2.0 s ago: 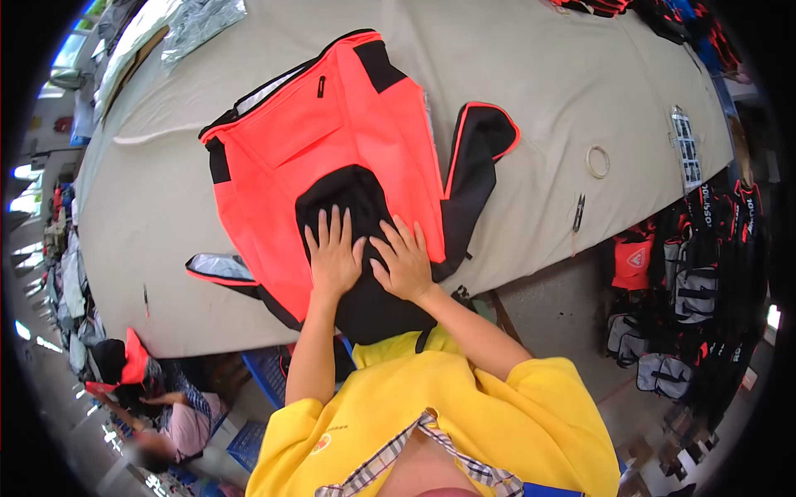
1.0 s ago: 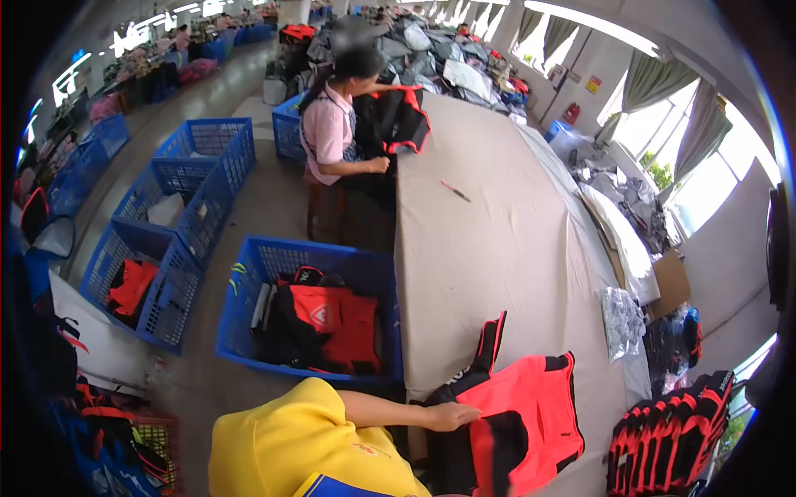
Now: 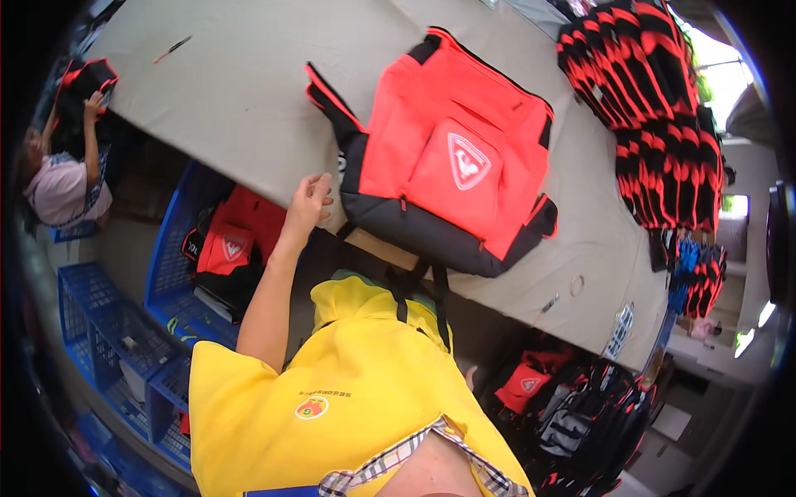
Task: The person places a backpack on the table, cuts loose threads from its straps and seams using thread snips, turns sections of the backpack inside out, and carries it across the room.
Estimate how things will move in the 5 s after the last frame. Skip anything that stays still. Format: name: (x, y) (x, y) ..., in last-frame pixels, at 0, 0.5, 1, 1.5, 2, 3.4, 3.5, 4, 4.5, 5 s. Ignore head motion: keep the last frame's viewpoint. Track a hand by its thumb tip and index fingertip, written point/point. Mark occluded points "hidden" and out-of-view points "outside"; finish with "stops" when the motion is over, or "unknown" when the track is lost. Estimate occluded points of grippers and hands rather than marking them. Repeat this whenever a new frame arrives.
red and black backpack: (448, 159) (448, 159) (454, 178) (520, 176) (712, 269) (601, 237) stops
left hand: (327, 182)/(325, 181) (371, 209)/(356, 199) (351, 237)/(344, 231) (467, 228)/(478, 230) (417, 271)/(411, 267) (363, 363)/(359, 362) (341, 346)/(338, 345) (330, 358)/(331, 359) (381, 393)/(378, 393) (358, 390)/(354, 390)
right hand: (477, 362)/(459, 364) (501, 311)/(482, 308) (465, 272)/(438, 265) (570, 257)/(567, 240) (730, 381)/(732, 375) (486, 313)/(486, 312) (482, 293)/(481, 294) (450, 257)/(455, 273) stops

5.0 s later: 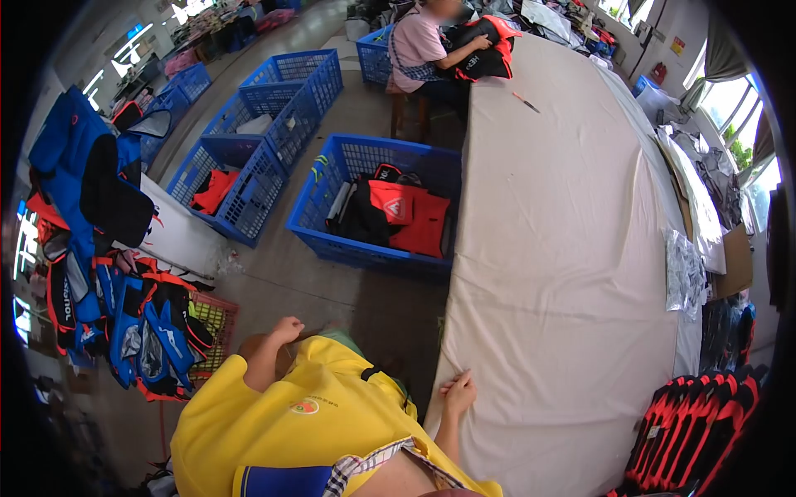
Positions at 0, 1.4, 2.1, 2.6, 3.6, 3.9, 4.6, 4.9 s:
red and black backpack: (398, 215) (398, 215) (398, 215) (397, 214) hidden hidden (551, 385) (543, 385)
left hand: (303, 325)/(299, 323) (298, 324)/(296, 328) (368, 217)/(369, 217) (369, 225)/(369, 227) unknown
right hand: (470, 370)/(454, 382) (477, 371)/(464, 384) (384, 381)/(373, 392) (335, 402)/(324, 408) unknown

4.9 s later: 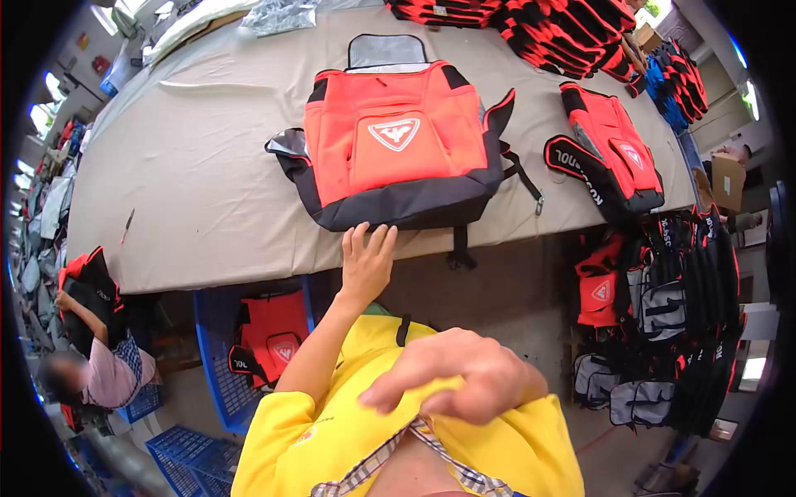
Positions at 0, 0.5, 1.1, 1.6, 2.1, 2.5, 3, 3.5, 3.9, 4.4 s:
left hand: (388, 255)/(393, 229) (375, 250)/(386, 228) (459, 104)/(502, 141) (479, 166)/(481, 150) (361, 194)/(350, 190) (354, 191)/(349, 190) (345, 201)/(342, 198) (324, 210)/(317, 208) (330, 195)/(321, 194) (362, 198)/(349, 194)
right hand: (421, 398)/(406, 403) (234, 224)/(198, 140) (457, 191)/(474, 172) (457, 195)/(472, 173) (538, 218)/(549, 204) (699, 293)/(697, 310) (463, 181)/(493, 185) stops

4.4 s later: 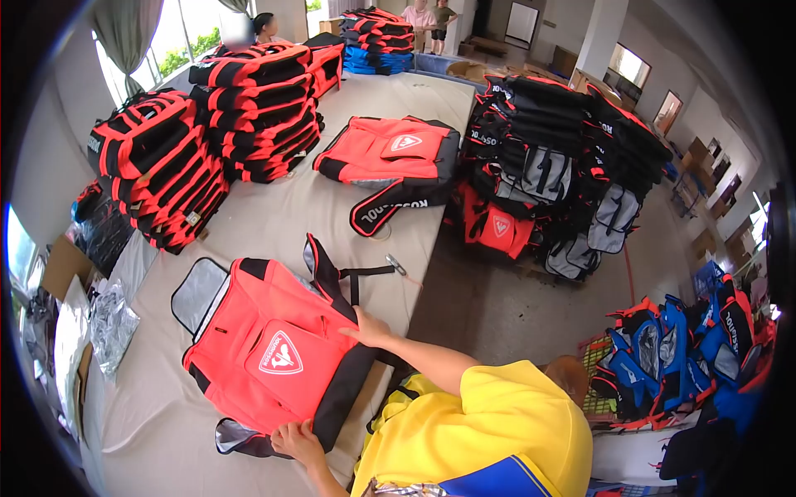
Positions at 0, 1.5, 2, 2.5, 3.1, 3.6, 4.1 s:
red and black backpack: (276, 350) (276, 350) (276, 350) (276, 350) (216, 288) (269, 355) (283, 367)
left hand: (307, 422)/(299, 429) (359, 421)/(349, 402) (355, 418)/(350, 401) (363, 382)/(347, 359) (132, 347)/(140, 339) (330, 437)/(340, 430) (299, 444)/(301, 455)
right hand: (340, 331)/(355, 307) (345, 341)/(349, 314) outside (379, 434)/(330, 435) (285, 358)/(275, 328) (329, 368)/(295, 383) (356, 383)/(332, 394)

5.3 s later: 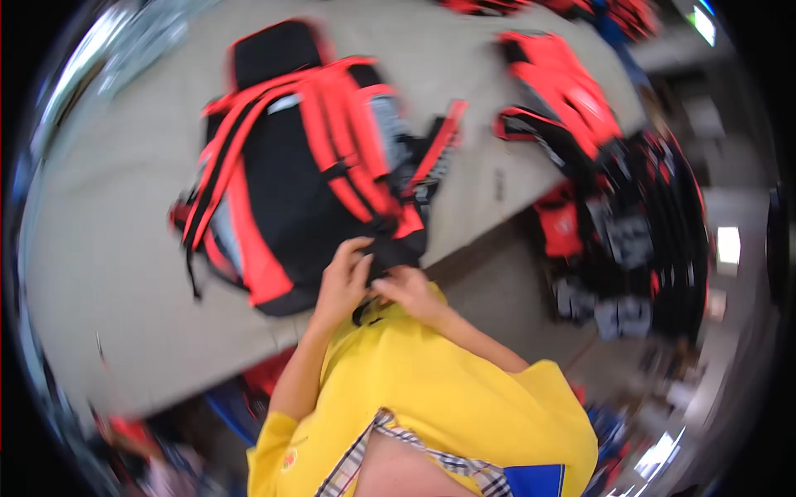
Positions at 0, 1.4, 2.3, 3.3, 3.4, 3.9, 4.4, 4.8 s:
red and black backpack: (305, 180) (360, 224) (429, 224) (312, 300) (272, 316) (187, 250) (158, 188) (198, 151)
left hand: (367, 261)/(369, 246) (254, 247)/(274, 236) (257, 272)/(270, 252) (290, 320)/(271, 317) (290, 310)/(270, 305) (276, 294)/(262, 287) (206, 244)/(190, 228) (229, 188)/(208, 156)
right hand: (376, 288)/(368, 270) (409, 283)/(405, 283) (424, 285)/(415, 274) (425, 298)/(403, 273) (480, 347)/(409, 312) (131, 422)/(68, 367) (263, 169)/(261, 176) (299, 147)/(278, 167)

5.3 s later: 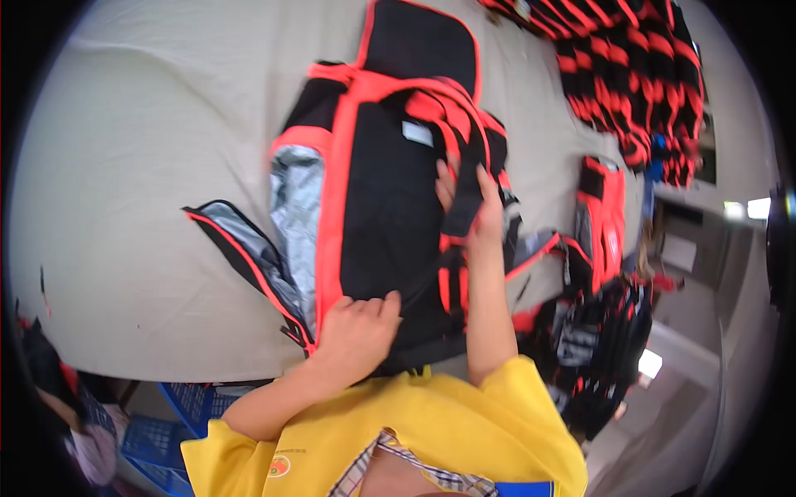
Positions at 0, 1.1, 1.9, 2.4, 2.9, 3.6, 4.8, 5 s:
red and black backpack: (392, 211) (342, 241) (300, 251) (304, 296) (467, 373) (512, 206) (476, 307) (497, 342)
left hand: (390, 326)/(395, 292) (285, 319)/(273, 306) (215, 291)/(205, 271) (216, 300)/(201, 279) (387, 303)/(391, 270) (359, 217)/(361, 170) (361, 211)/(363, 172) (389, 243)/(375, 187)
right hand: (479, 174)/(457, 159) (411, 237)/(441, 208) (400, 233)/(431, 207) (403, 254)/(446, 223) (403, 344)/(407, 329) (529, 160)/(497, 158) (561, 276)/(535, 258) (533, 308)/(525, 279)

